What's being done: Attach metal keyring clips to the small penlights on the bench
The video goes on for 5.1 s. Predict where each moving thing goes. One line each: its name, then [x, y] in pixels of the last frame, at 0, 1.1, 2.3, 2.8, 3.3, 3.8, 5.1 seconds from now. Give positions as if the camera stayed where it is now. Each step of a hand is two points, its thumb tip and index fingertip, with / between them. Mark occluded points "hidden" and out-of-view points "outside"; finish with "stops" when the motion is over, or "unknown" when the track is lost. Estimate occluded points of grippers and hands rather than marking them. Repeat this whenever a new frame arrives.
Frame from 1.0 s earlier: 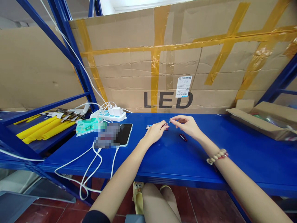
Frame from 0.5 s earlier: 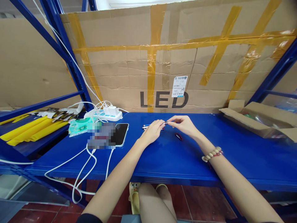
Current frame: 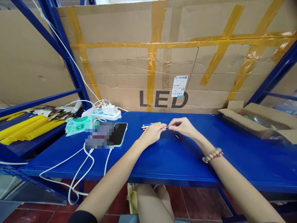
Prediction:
red penlight: [165, 128] [157, 125] [155, 122] [155, 123] [156, 124] [162, 122] [158, 129]
white penlight: [144, 128] [144, 128] [144, 128] [144, 128] [144, 128] [144, 128] [157, 131]
blue penlight: [147, 125] [147, 125] [147, 125] [147, 125] [147, 125] [147, 125] [157, 125]
left hand: [165, 128]/[167, 129] [161, 123]/[161, 125] [161, 121]/[157, 124] [159, 123]/[157, 124] [160, 123]/[159, 125] [163, 124]/[163, 127] [156, 133]/[155, 132]
right hand: [167, 128]/[169, 128] [175, 135]/[177, 132] [161, 129]/[158, 127] [160, 132]/[160, 134] [161, 130]/[162, 134] [167, 119]/[163, 118] [163, 133]/[160, 132]

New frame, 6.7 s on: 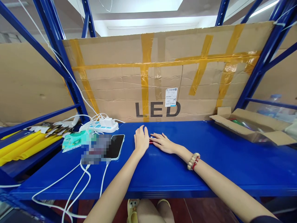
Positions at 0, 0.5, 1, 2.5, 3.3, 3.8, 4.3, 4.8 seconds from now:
red penlight: [151, 142] [165, 133] [180, 130] stops
left hand: [145, 127]/[146, 126] [146, 128]/[146, 127] [143, 127]/[144, 126] [155, 133]/[156, 137] [146, 128]/[150, 129] stops
right hand: [153, 142]/[147, 139] [167, 133]/[162, 131] [182, 130]/[177, 128] [157, 135]/[155, 139] stops

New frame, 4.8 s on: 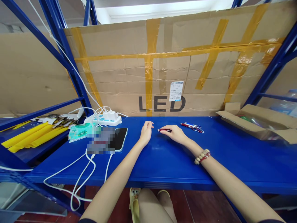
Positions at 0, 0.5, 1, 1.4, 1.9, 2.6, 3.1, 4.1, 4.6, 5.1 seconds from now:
red penlight: [165, 130] [165, 130] [165, 130] [164, 132] [154, 124] [153, 127] [155, 129] [158, 127] [161, 127] [162, 128]
left hand: [150, 122]/[154, 124] [150, 122]/[154, 124] [150, 122]/[154, 124] [159, 128]/[161, 130] [154, 125]/[156, 122] [158, 128]/[158, 126] [158, 131]/[160, 128] [159, 127]/[162, 127] [161, 127]/[165, 129] [163, 128]/[167, 128]
right hand: [160, 131]/[158, 131] [160, 130]/[159, 131] [160, 131]/[159, 132] [159, 134]/[156, 132] [162, 136]/[160, 132] [162, 128]/[162, 129] [161, 130]/[159, 130] [164, 126]/[162, 126] [165, 127]/[165, 128] [166, 127]/[166, 128]

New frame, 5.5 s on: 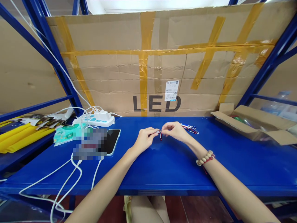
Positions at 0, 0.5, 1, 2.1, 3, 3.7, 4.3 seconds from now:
left hand: [159, 132]/[163, 132] [158, 130]/[162, 127] [158, 132]/[162, 129] [148, 123]/[152, 124] [147, 124]/[153, 125] [149, 125]/[155, 127] [150, 125]/[155, 126]
right hand: [160, 132]/[162, 132] [159, 127]/[160, 131] [159, 126]/[156, 120] [156, 132]/[154, 134] [156, 136]/[154, 137] [154, 137]/[154, 138] [153, 138]/[153, 138]

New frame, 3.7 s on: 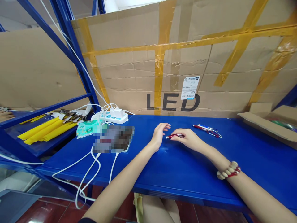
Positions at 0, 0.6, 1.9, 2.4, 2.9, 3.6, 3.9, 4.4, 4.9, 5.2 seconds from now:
red penlight: [175, 136] [174, 136] [172, 133] [164, 130] [156, 128] [153, 128] stops
red penlight: [199, 127] [199, 127] [199, 127] [198, 128] [198, 129] [176, 133] [172, 132] [174, 134] [177, 134] [178, 134]
left hand: [165, 124]/[171, 126] [165, 124]/[171, 126] [170, 132]/[171, 132] [159, 131]/[159, 131] [151, 129]/[151, 127] [170, 131]/[169, 134] [169, 130]/[169, 133] [158, 120]/[164, 126] stops
right hand: [170, 138]/[169, 139] [169, 138]/[169, 138] [172, 133]/[168, 132] [190, 127]/[191, 123] [198, 130]/[198, 127] [172, 134]/[169, 133] [172, 131]/[168, 134] [171, 132]/[168, 135] [170, 132]/[170, 136] [171, 131]/[171, 136]

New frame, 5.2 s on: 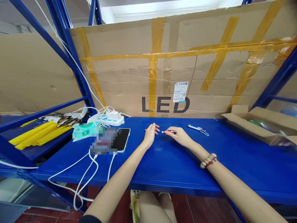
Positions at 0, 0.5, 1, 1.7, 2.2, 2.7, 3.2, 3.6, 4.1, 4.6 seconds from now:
red penlight: [148, 129] [148, 129] [155, 128] [150, 129] [146, 130] stops
red penlight: [169, 132] [166, 134] [156, 130] stops
white penlight: [194, 128] [194, 128] [190, 126] [171, 134] [166, 133] [168, 132] [167, 135] stops
left hand: [154, 123]/[160, 127] [163, 134]/[164, 132] [151, 132]/[154, 129] [158, 128]/[158, 129] [164, 129]/[162, 133] [158, 125]/[159, 129] [153, 123]/[155, 127] [153, 123]/[156, 127] stops
right hand: [164, 131]/[164, 136] [163, 134]/[161, 136] [187, 130]/[190, 127] [170, 134]/[170, 134] [166, 128]/[163, 133] [164, 132]/[163, 134] [162, 136]/[164, 138] stops

